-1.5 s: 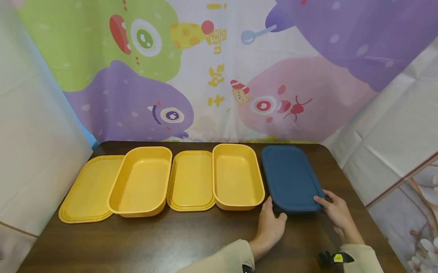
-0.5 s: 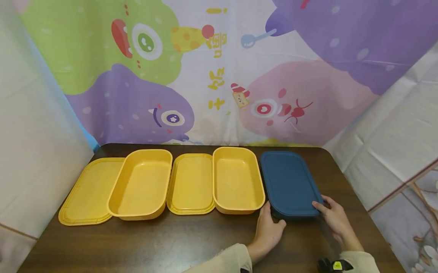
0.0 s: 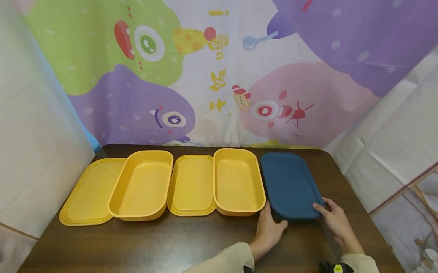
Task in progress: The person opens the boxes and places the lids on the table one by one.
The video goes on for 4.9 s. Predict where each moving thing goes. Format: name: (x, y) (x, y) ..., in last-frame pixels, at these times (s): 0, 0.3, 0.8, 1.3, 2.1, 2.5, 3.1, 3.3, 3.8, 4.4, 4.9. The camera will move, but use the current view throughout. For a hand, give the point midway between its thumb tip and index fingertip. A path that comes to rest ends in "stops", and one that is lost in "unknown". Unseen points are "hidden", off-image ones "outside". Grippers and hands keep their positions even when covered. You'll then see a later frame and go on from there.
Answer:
right hand: (308, 196) (308, 197) (306, 196) (295, 197) (282, 209) (282, 211) (282, 211) (282, 211) (284, 211) (285, 207) (288, 201)

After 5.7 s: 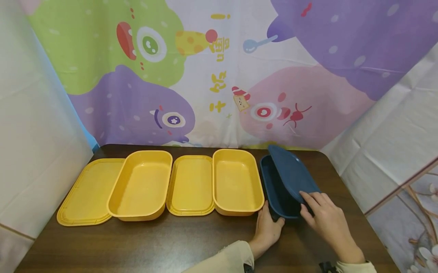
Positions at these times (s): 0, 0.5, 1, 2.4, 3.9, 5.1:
dark blue lid: (294, 176) (299, 171) (305, 169) (326, 170) (328, 180) (326, 189)
right hand: (296, 195) (304, 193) (314, 191) (341, 191) (342, 204) (339, 215)

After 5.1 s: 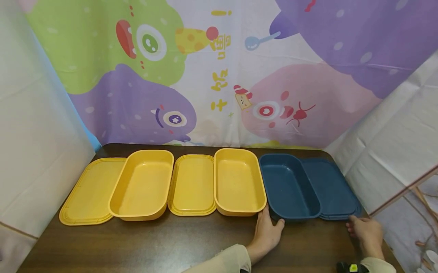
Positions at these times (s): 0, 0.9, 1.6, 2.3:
right hand: (343, 215) (340, 217) (325, 207) (320, 194)

